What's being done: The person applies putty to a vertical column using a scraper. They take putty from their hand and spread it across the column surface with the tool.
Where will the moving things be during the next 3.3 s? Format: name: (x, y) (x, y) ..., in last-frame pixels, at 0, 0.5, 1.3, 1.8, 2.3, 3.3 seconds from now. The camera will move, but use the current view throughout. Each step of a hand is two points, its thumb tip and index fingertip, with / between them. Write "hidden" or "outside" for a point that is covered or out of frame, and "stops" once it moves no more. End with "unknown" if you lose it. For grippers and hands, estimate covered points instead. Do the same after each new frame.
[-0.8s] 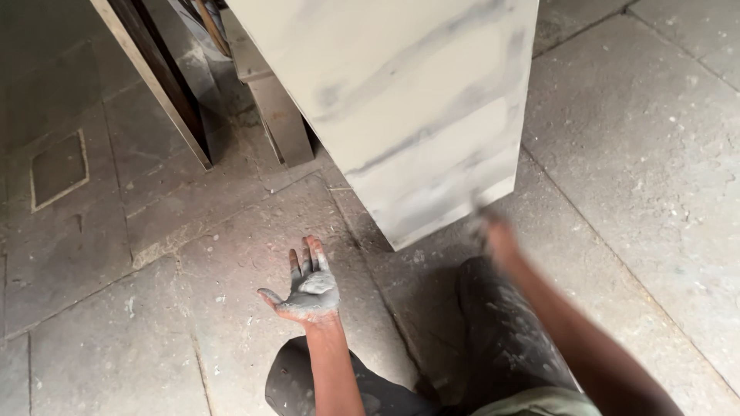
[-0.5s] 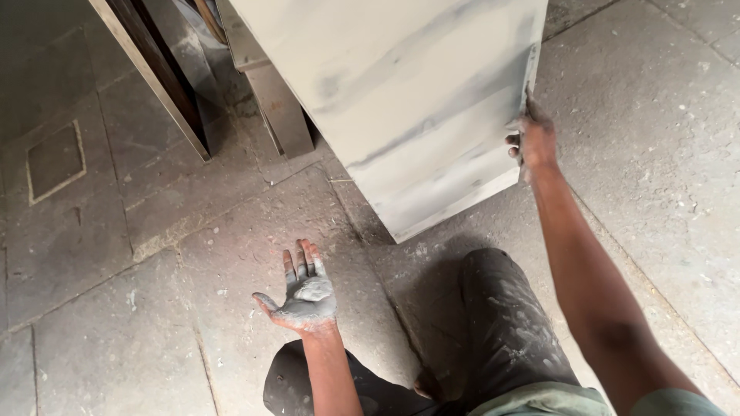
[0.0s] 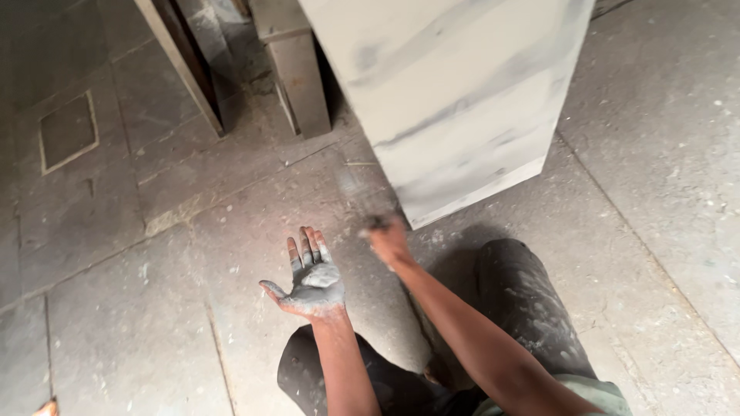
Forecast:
putty scraper: (361, 196) (534, 138) (558, 192) (507, 288) (445, 272) (325, 178)
lump of grey-white putty: (320, 277) (318, 276) (391, 259) (492, 269) (435, 262) (313, 170)
left hand: (258, 283)/(292, 239) (255, 274)/(292, 229) (353, 223)/(376, 206) (454, 203)/(453, 200) (393, 294)/(371, 216) (212, 309)/(285, 262)
right hand: (364, 221)/(363, 212) (516, 148)/(523, 125) (564, 216)/(553, 201) (541, 310)/(502, 296) (469, 314)/(438, 270) (343, 182)/(340, 179)

